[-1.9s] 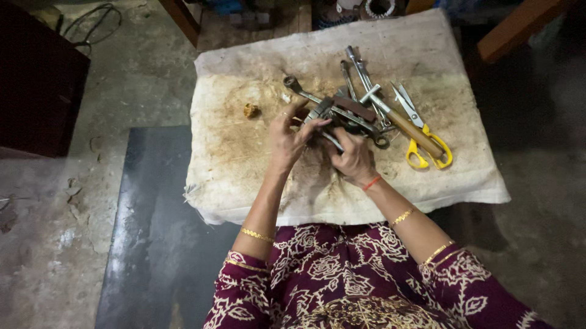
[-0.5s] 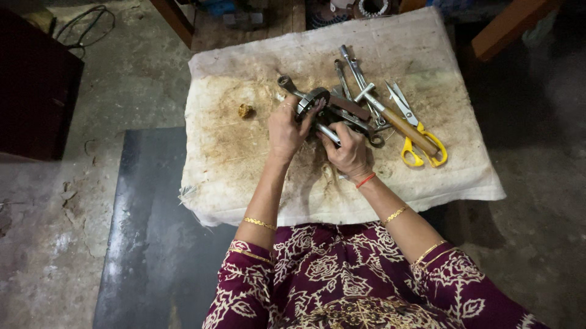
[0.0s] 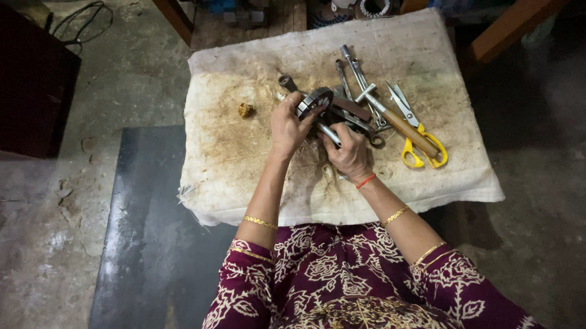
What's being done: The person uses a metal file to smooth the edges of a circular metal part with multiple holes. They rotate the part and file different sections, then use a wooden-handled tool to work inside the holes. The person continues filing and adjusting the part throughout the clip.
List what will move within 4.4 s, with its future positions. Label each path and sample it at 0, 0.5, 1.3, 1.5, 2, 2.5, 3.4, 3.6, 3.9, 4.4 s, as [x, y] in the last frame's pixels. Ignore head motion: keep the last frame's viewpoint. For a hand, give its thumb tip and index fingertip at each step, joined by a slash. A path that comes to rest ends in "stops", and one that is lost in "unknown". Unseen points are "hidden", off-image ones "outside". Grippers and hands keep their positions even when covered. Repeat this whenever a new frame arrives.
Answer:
left hand: [320, 108]/[304, 107] [325, 110]/[311, 102] [320, 107]/[305, 102] [319, 106]/[303, 104] [315, 110]/[301, 105] [317, 112]/[303, 97] [314, 113]/[298, 99] [320, 118]/[302, 99] [315, 106]/[308, 100] [307, 105]/[305, 103]
right hand: [324, 135]/[331, 130] [326, 135]/[332, 132] [322, 137]/[329, 136] [324, 138]/[329, 135] [323, 139]/[328, 136] [317, 142]/[327, 140] [318, 141]/[326, 140] [318, 143]/[327, 140] [322, 144]/[329, 142] [324, 137]/[332, 136]

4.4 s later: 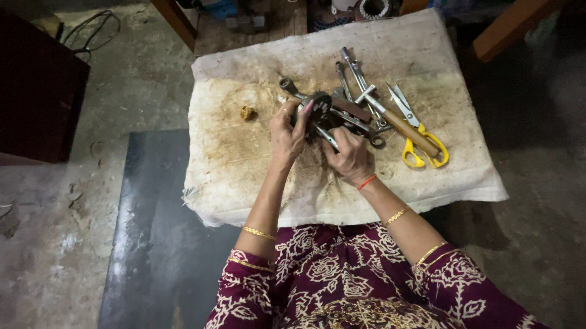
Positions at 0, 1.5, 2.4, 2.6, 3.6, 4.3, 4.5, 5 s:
round slotted metal stator with shaft: [314, 108] [312, 110] [316, 107] [317, 107] [312, 112] [308, 116] [300, 111] [305, 117]
left hand: [307, 107]/[305, 105] [313, 111]/[304, 105] [317, 111]/[307, 105] [317, 111]/[306, 105] [322, 124]/[309, 97] [279, 123]/[285, 114] [275, 120]/[292, 118] [269, 119]/[289, 113]
right hand: [325, 138]/[332, 137] [327, 140]/[332, 137] [323, 138]/[331, 138] [321, 138]/[332, 138] [324, 140]/[333, 140] [337, 135]/[334, 132] [332, 87]/[328, 73] [333, 95]/[327, 93]

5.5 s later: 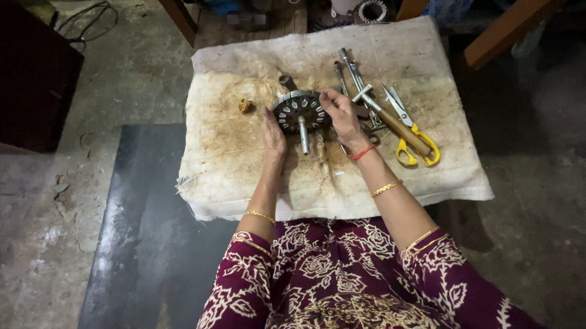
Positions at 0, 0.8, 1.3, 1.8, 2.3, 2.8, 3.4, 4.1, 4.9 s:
left hand: [266, 110]/[286, 107] [268, 108]/[284, 108] [272, 107]/[283, 118] [273, 110]/[288, 112] [276, 110]/[289, 106] [277, 110]/[290, 105] [279, 110]/[291, 110] stops
right hand: [321, 97]/[313, 98] [312, 106]/[313, 99] [310, 108]/[314, 94] [303, 105]/[307, 91] [306, 108]/[311, 92] [307, 106]/[312, 91] [302, 105]/[304, 85] [301, 104]/[306, 89] [298, 112]/[298, 86]

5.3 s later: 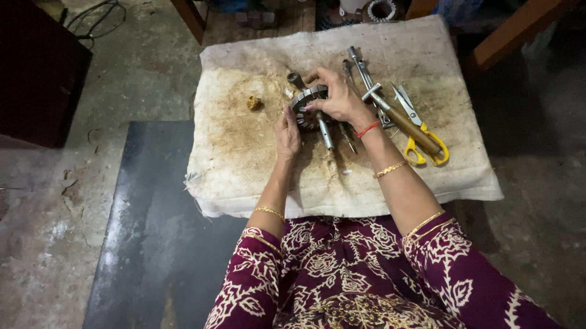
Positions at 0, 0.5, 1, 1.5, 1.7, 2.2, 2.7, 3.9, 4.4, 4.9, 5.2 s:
thin wooden-handled file: [346, 134] [346, 134] [346, 134] [346, 134] [346, 134] [343, 133] [340, 132] [354, 87] [359, 96] stops
left hand: [289, 109]/[299, 114] [287, 110]/[298, 109] [285, 112]/[285, 95] [279, 113]/[279, 100] [277, 113]/[280, 99] [279, 113]/[282, 102] [285, 113]/[275, 100] [311, 114]/[302, 93] stops
right hand: [305, 111]/[307, 84] [308, 105]/[310, 77] [327, 73]/[321, 70] [345, 69]/[323, 77] [344, 72]/[324, 76] [336, 100]/[331, 91] [336, 133]/[345, 117] [349, 95]/[350, 90] [352, 95]/[357, 93] [350, 95]/[355, 94] [351, 90]/[355, 93]

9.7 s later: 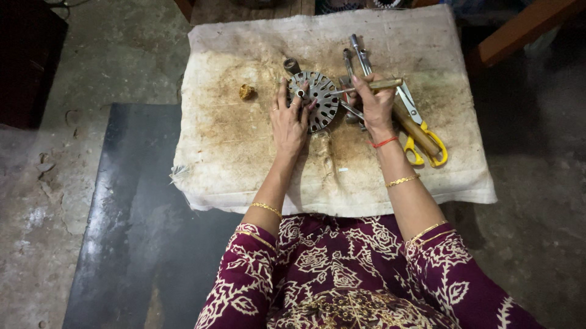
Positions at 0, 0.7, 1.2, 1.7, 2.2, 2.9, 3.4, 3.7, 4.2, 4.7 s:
thin wooden-handled file: [368, 88] [364, 90] [364, 90] [365, 90] [364, 93] [372, 95] [367, 92] [366, 92] [360, 92] [347, 102]
left hand: [305, 108]/[305, 84] [306, 107]/[306, 84] [307, 107]/[307, 87] [306, 107]/[306, 86] [309, 107]/[306, 85] [307, 106]/[305, 97] [306, 106]/[306, 96] [307, 107]/[306, 93] [308, 106]/[305, 88] [312, 108]/[310, 85]
right hand: [356, 78]/[360, 85] [349, 83]/[354, 88] [351, 84]/[355, 90] [350, 83]/[356, 88] [349, 86]/[353, 92] [359, 84]/[363, 92] [349, 90]/[351, 90] [347, 92]/[349, 91] [340, 96]/[341, 97] [335, 100]/[339, 101]

